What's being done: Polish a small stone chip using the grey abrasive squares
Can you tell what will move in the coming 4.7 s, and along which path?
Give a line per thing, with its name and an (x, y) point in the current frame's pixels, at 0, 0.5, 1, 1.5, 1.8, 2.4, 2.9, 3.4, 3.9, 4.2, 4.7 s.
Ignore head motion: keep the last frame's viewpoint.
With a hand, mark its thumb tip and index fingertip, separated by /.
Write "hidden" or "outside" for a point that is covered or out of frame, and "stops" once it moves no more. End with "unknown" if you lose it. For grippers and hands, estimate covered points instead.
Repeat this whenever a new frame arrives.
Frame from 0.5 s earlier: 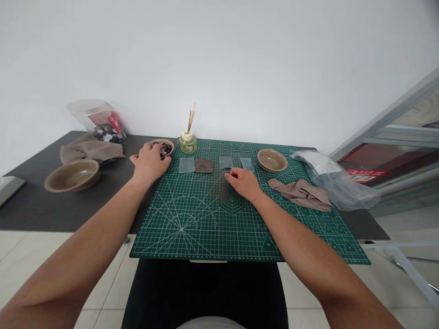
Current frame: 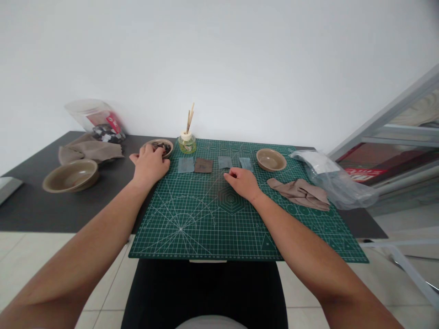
small stone chip: hidden (164, 153) (184, 168) (213, 189) (213, 192) (213, 193) (213, 194) (213, 189) (210, 178) (210, 173) (210, 176)
grey abrasive square: (246, 163) (246, 163) (246, 163) (246, 163) (246, 163) (246, 163) (242, 162) (242, 159) (227, 161) (219, 168) (218, 174)
left hand: (166, 158)/(165, 154) (166, 153)/(166, 150) (189, 167)/(192, 166) (215, 192)/(216, 188) (213, 197)/(214, 188) (213, 199)/(214, 191) (214, 201)/(215, 193) (214, 197)/(214, 188) (211, 181)/(208, 173) stops
right hand: (225, 174)/(231, 182) (225, 174)/(232, 182) (225, 174)/(231, 182) (224, 173)/(230, 181) (230, 167)/(234, 176) (240, 168)/(242, 154) (240, 165)/(240, 159) (247, 160)/(244, 156) (227, 164)/(230, 162) (220, 176)/(223, 175) (213, 177)/(207, 172)

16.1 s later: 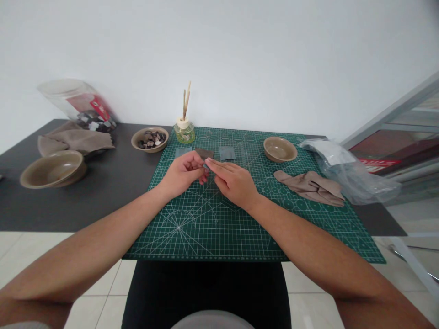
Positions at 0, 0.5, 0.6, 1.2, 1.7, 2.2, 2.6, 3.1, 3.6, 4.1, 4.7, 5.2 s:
grey abrasive square: (206, 166) (208, 163) (208, 163) (210, 163) (209, 163) (205, 167) (206, 164) (206, 164) (208, 163) (209, 162) (212, 163) (218, 170)
left hand: (209, 172)/(203, 168) (209, 169)/(201, 166) (209, 168)/(201, 166) (210, 169)/(201, 165) (210, 167)/(200, 164) (207, 173)/(201, 168) (209, 172)/(201, 168) (211, 168)/(201, 166) (208, 166)/(200, 164) (210, 169)/(203, 165) (211, 166)/(207, 159) (214, 174)/(207, 168)
right hand: (217, 174)/(200, 163) (219, 173)/(203, 161) (218, 173)/(202, 162) (219, 172)/(203, 160) (220, 170)/(205, 158) (216, 174)/(199, 163) (217, 174)/(200, 162) (218, 174)/(203, 160) (217, 174)/(203, 161) (221, 171)/(205, 159) (219, 171)/(205, 162) (213, 171)/(208, 169)

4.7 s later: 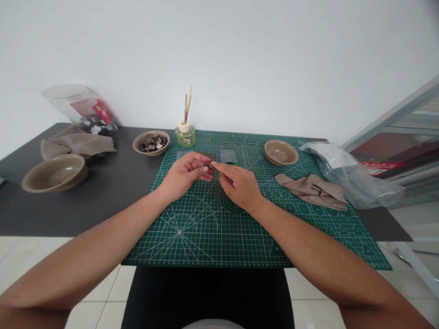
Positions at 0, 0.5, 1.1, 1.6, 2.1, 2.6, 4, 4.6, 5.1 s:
grey abrasive square: (213, 166) (219, 173) (220, 173) (219, 174) (220, 174) (220, 174) (220, 173) (220, 174) (223, 169)
left hand: (212, 169)/(208, 162) (215, 177)/(208, 171) (214, 177)/(208, 171) (214, 177)/(208, 172) (214, 177)/(208, 172) (215, 180)/(208, 174) (214, 178)/(207, 173) (213, 177)/(208, 172) (215, 174)/(210, 168)
right hand: (221, 174)/(206, 166) (214, 175)/(209, 172) (213, 175)/(212, 174) (213, 176)/(212, 177) (213, 176)/(212, 176) (212, 179)/(211, 177) (216, 176)/(212, 176) (215, 176)/(211, 177) (219, 172)/(217, 172)

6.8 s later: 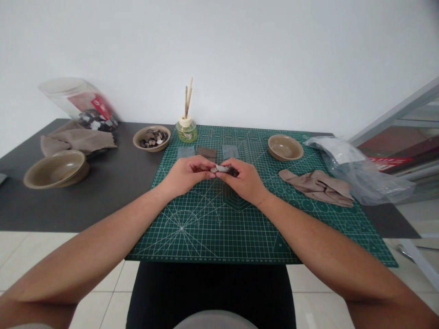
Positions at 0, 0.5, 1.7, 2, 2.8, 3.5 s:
grey abrasive square: (222, 168) (222, 168) (221, 170) (223, 167) (214, 179) (214, 182)
left hand: (216, 177)/(215, 169) (216, 178)/(215, 170) (216, 177)/(215, 170) (213, 168)/(210, 163) (215, 175)/(215, 169) (212, 183)/(214, 176)
right hand: (216, 174)/(217, 172) (216, 175)/(217, 172) (215, 176)/(215, 173) (223, 172)/(229, 160) (214, 181)/(219, 171) (217, 182)/(215, 180)

